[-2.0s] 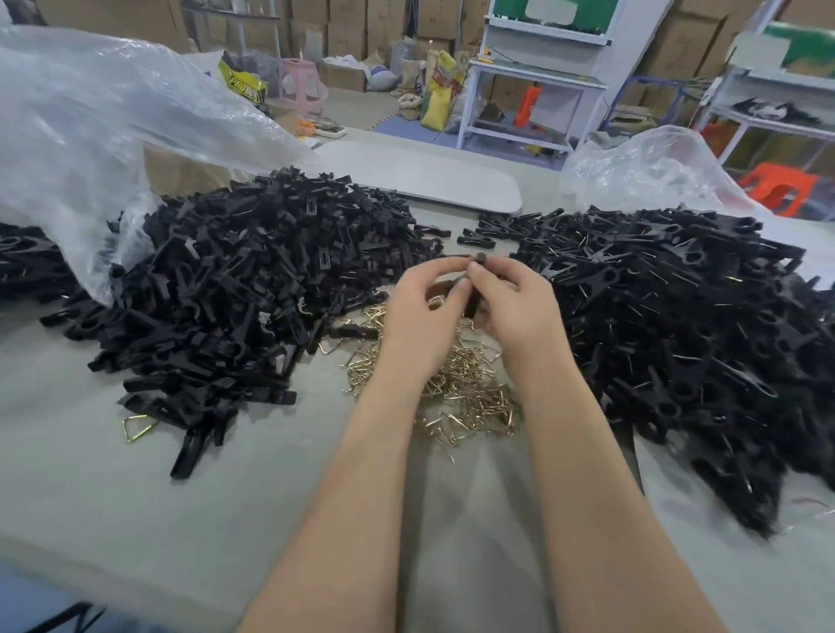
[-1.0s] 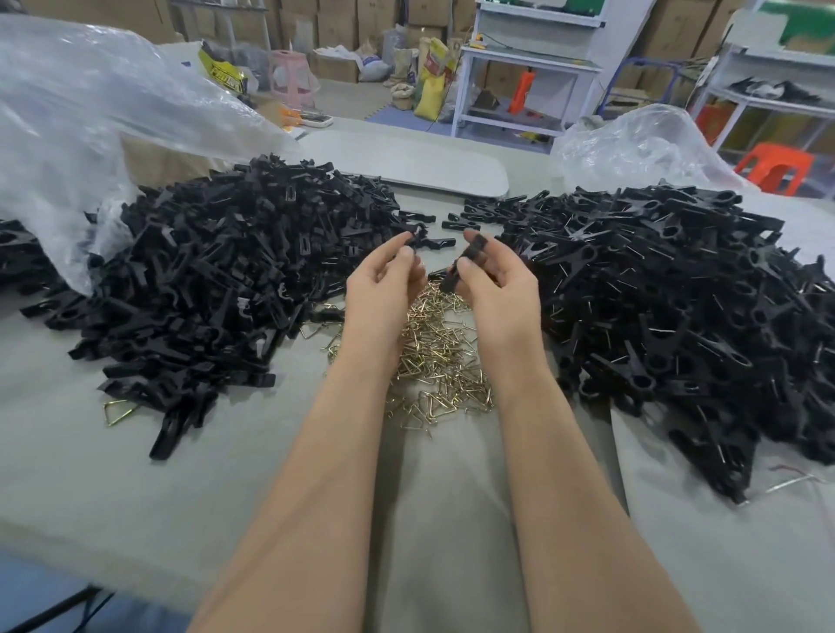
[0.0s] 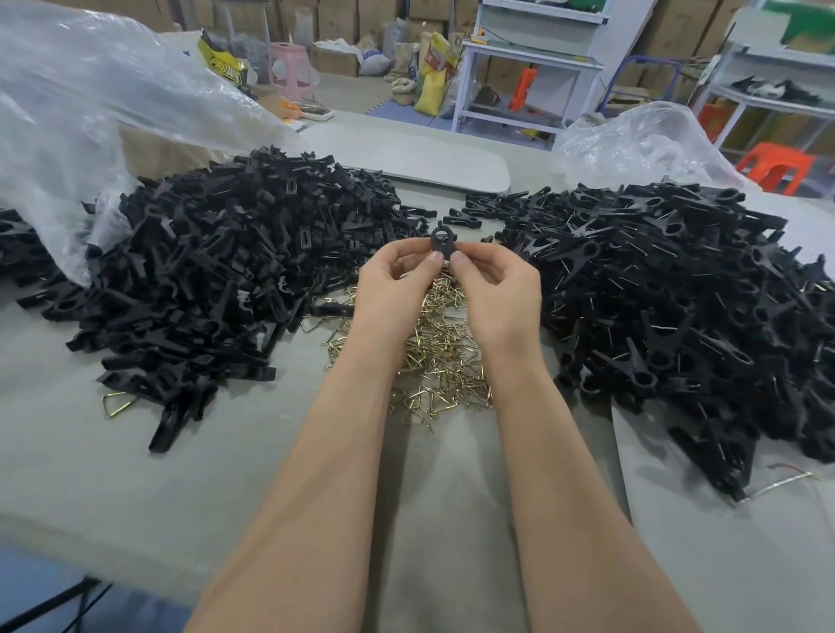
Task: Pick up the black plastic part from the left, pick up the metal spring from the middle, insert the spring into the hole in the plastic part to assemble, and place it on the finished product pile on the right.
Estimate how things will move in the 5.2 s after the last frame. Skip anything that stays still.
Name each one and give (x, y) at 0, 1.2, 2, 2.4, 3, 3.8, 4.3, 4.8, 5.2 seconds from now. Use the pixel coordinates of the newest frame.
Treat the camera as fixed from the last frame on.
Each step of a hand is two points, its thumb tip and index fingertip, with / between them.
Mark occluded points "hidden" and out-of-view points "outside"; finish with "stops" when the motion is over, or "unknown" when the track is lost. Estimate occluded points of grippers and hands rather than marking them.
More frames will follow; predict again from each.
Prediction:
black plastic clip: (444, 245) (382, 259) (391, 263) (395, 265) (421, 257) (448, 279) (450, 280) (458, 293) (457, 286)
gold wire spring: hidden hidden hidden hidden (468, 274) (469, 282) (479, 288) (475, 298) (471, 290)
left hand: (439, 257)/(435, 243) (385, 243)/(389, 245) (398, 250)/(397, 253) (397, 252)/(391, 246) (422, 268)/(421, 250) (432, 285)/(443, 263) (435, 287)/(447, 261) (438, 298)/(459, 274) (444, 293)/(455, 271)
right hand: (452, 256)/(452, 245) (408, 312)/(412, 316) (415, 316)/(411, 292) (422, 291)/(420, 291) (476, 270)/(475, 259) (483, 276)/(484, 270) (494, 276)/(497, 268) (472, 294)/(488, 272) (473, 288)/(479, 276)

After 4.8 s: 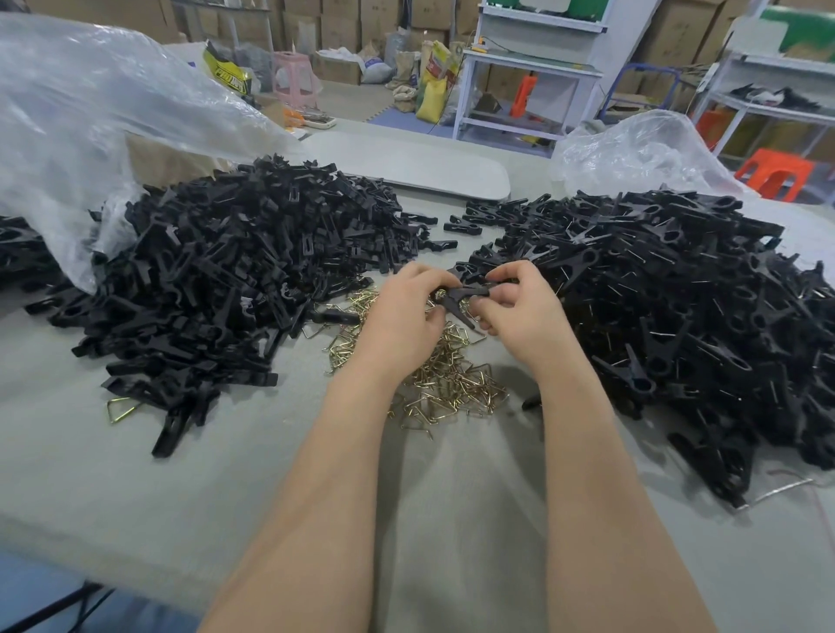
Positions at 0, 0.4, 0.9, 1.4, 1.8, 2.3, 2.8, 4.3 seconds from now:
black plastic clip: (457, 299) (456, 292) (457, 300) (475, 289) (469, 305) (465, 307) (473, 313) (482, 304)
gold wire spring: (474, 304) (470, 296) (482, 303) (484, 295) (486, 306) (486, 309) (488, 314) (498, 300)
left hand: (437, 304)/(458, 280) (443, 299)/(454, 278) (452, 304)/(458, 282) (470, 305)/(480, 284) (461, 319)/(468, 297) (457, 317)/(469, 298) (467, 326)/(478, 303) (477, 318)/(482, 295)
right hand: (470, 300)/(486, 278) (472, 294)/(478, 282) (489, 288)/(490, 289) (485, 295)/(481, 287) (482, 302)/(487, 303) (480, 301)/(486, 311) (485, 307)/(492, 315) (497, 284)/(506, 302)

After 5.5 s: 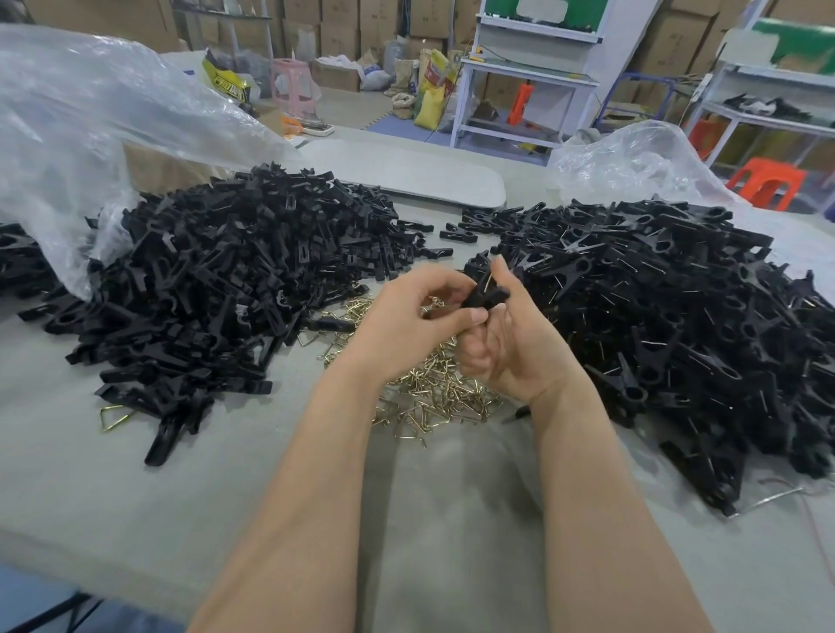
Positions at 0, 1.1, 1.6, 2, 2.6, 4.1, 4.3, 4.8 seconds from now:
black plastic clip: (483, 295) (474, 312) (476, 314) (492, 296) (490, 289) (466, 313) (470, 315) (467, 309)
gold wire spring: (489, 283) (485, 305) (485, 311) (498, 286) (498, 278) (493, 316) (486, 312) (481, 306)
left hand: (479, 313)/(479, 297) (473, 326)/(475, 308) (474, 329)/(476, 312) (491, 309)/(495, 295) (490, 300)/(492, 278) (459, 325)/(463, 302) stops
right hand: (488, 258)/(460, 321) (487, 297)/(481, 312) (480, 299)/(479, 314) (496, 262)/(441, 312) (498, 252)/(450, 301) (489, 298)/(486, 312) (483, 298)/(482, 314) (480, 294)/(481, 314)

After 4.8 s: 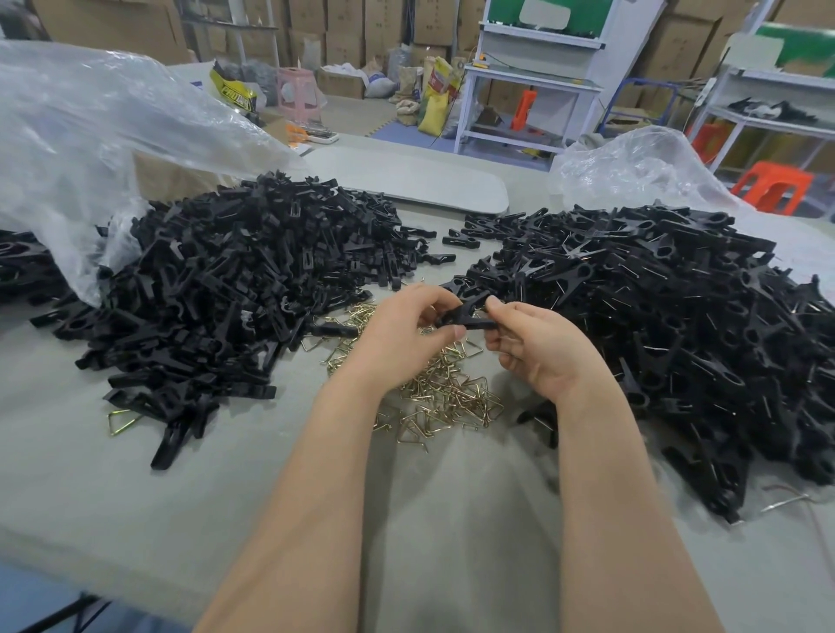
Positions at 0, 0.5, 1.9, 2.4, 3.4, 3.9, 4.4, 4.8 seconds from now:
black plastic clip: (468, 315) (469, 326) (475, 308) (459, 299) (461, 290) (467, 294) (469, 303) (469, 318)
gold wire spring: (483, 312) (479, 320) (492, 303) (475, 298) (477, 283) (481, 286) (481, 297) (480, 314)
left hand: (464, 330)/(468, 311) (464, 335)/(466, 319) (475, 321)/(475, 301) (446, 308)/(449, 287) (447, 295)/(446, 270) (454, 302)/(455, 278) (460, 311)/(458, 291) (470, 333)/(470, 316)
right hand: (482, 300)/(483, 320) (476, 308)/(471, 326) (493, 298)/(487, 311) (480, 283)/(473, 298) (490, 268)/(484, 274) (482, 277)/(480, 287) (483, 290)/(484, 300) (476, 306)/(484, 318)

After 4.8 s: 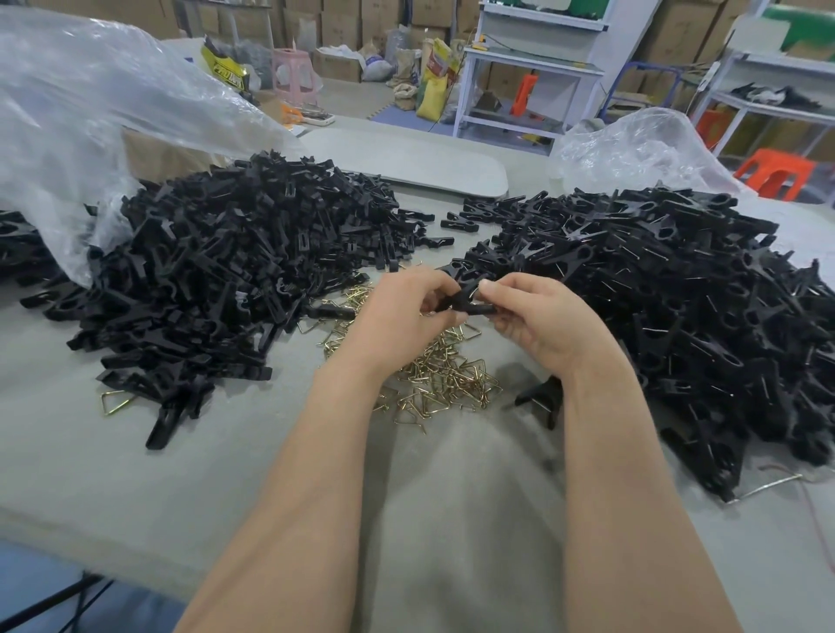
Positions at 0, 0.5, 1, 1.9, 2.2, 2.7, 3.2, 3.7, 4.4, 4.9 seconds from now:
black plastic clip: (467, 299) (488, 273) (481, 264) (478, 260) (479, 260) (478, 261) (481, 261) (486, 264) (484, 258) (475, 261)
gold wire spring: (478, 295) (496, 261) (489, 252) hidden hidden hidden hidden hidden hidden hidden
left hand: (467, 314)/(468, 298) (483, 293)/(482, 274) (478, 278)/(473, 263) (479, 272)/(480, 250) (481, 272)/(483, 250) (482, 269)/(481, 251) (482, 271)/(479, 252) (481, 276)/(476, 261) (483, 266)/(477, 249) (477, 266)/(473, 252)
right hand: (474, 287)/(482, 299) (491, 249)/(459, 291) (490, 239)/(438, 281) (490, 235)/(443, 271) (492, 235)/(443, 268) (489, 236)/(440, 271) (495, 233)/(436, 271) (496, 233)/(429, 286) (501, 231)/(442, 278) (486, 235)/(432, 278)

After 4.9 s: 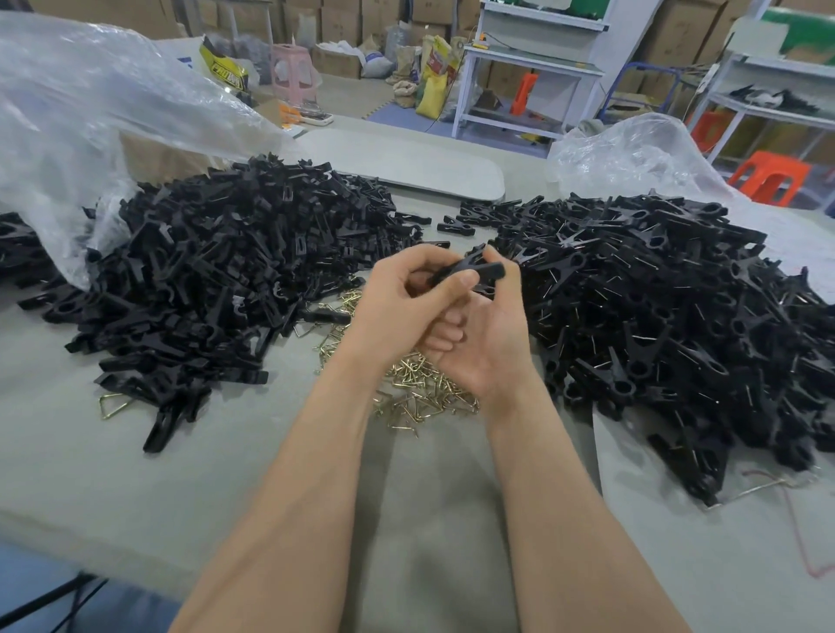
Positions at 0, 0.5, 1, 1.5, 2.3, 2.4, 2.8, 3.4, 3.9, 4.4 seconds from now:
black plastic clip: (470, 270) (418, 261) (347, 258) (369, 221) (442, 263) (430, 257) (435, 261) (426, 270) (412, 260) (453, 290)
gold wire spring: hidden (473, 290) (482, 316) (482, 316) (482, 316) (482, 316) (482, 316) (482, 316) hidden hidden
gold wire spring: hidden hidden hidden (420, 296) (451, 281) (439, 284) (452, 280) (474, 255) (463, 263) (466, 286)
left hand: (472, 275)/(468, 262) (436, 263)/(429, 261) (342, 238)/(353, 241) (377, 235)/(375, 238) (443, 281)/(448, 288) (433, 276)/(438, 282) (436, 273)/(427, 275) (423, 281)/(421, 263) (408, 272)/(405, 256) (444, 303)/(455, 285)
right hand: (481, 244)/(427, 286) (474, 282)/(463, 303) (347, 390)/(362, 363) (427, 300)/(417, 297) (448, 284)/(441, 264) (438, 283)/(427, 267) (456, 287)/(452, 274) (474, 255)/(477, 256) (473, 257)/(473, 262) (458, 284)/(468, 299)

